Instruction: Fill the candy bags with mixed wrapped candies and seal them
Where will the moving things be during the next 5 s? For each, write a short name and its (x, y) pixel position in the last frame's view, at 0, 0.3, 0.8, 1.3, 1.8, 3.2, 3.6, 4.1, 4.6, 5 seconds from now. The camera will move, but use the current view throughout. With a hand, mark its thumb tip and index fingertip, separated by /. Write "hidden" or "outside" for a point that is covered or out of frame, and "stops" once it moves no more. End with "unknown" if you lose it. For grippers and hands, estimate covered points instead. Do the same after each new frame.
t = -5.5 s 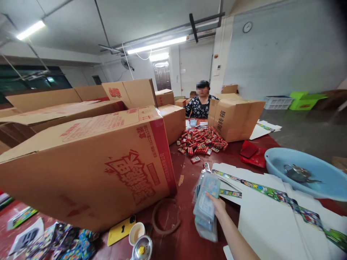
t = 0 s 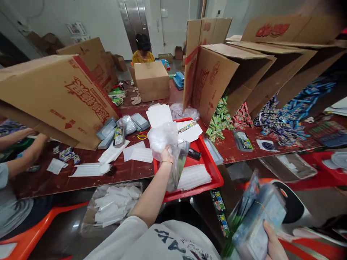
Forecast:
banded stack of silvery candy bags: (260, 222) (250, 193) (228, 171) (180, 175) (161, 193) (135, 202) (153, 203) (152, 198) (144, 229) (150, 209)
stack of green and black printed candy bags: (240, 213) (234, 196) (218, 180) (170, 180) (147, 192) hidden hidden (138, 198) (132, 235) (137, 197)
crumpled clear plastic bag of packaging: (168, 150) (169, 152) (171, 155) (173, 158) stops
right hand: (258, 222)/(251, 214) (249, 190)/(246, 190) (227, 170)/(224, 171) (178, 169)/(175, 169) (162, 187)/(162, 183) (132, 200)/(138, 187) (143, 207)/(148, 194) (154, 191)/(153, 186) (148, 212)/(146, 204) (150, 202)/(152, 192)

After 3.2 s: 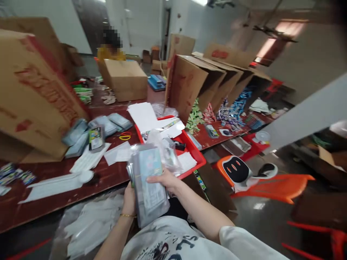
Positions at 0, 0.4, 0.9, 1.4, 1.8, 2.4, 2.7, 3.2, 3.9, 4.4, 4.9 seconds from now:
banded stack of silvery candy bags: (150, 184) (162, 184) (163, 179) (166, 199) (163, 188) (206, 144) (194, 146) (194, 147) (204, 142) (202, 142) (194, 145)
stack of green and black printed candy bags: hidden hidden (149, 184) (155, 210) (146, 183) hidden hidden hidden (198, 139) (187, 131) (178, 135)
right hand: (149, 181)/(147, 173) (162, 181)/(159, 175) (162, 173)/(158, 172) (162, 189)/(155, 189) (161, 182)/(158, 177) (203, 139)/(205, 139) (192, 140)/(194, 140) (192, 141)/(194, 141) (204, 137)/(200, 140) (201, 135)/(201, 138) (193, 137)/(195, 137)

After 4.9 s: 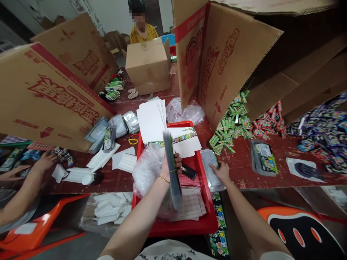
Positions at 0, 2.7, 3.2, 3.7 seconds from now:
banded stack of silvery candy bags: (212, 170) (222, 163) stops
stack of green and black printed candy bags: (172, 170) (235, 184) (248, 193) (291, 218)
left hand: (169, 150)/(176, 158) (248, 179)/(246, 174) (263, 192)/(263, 193) (264, 207)/(262, 203)
right hand: (210, 163)/(216, 160) (241, 204)/(237, 190) (233, 203)/(252, 189) (344, 247)/(338, 242)

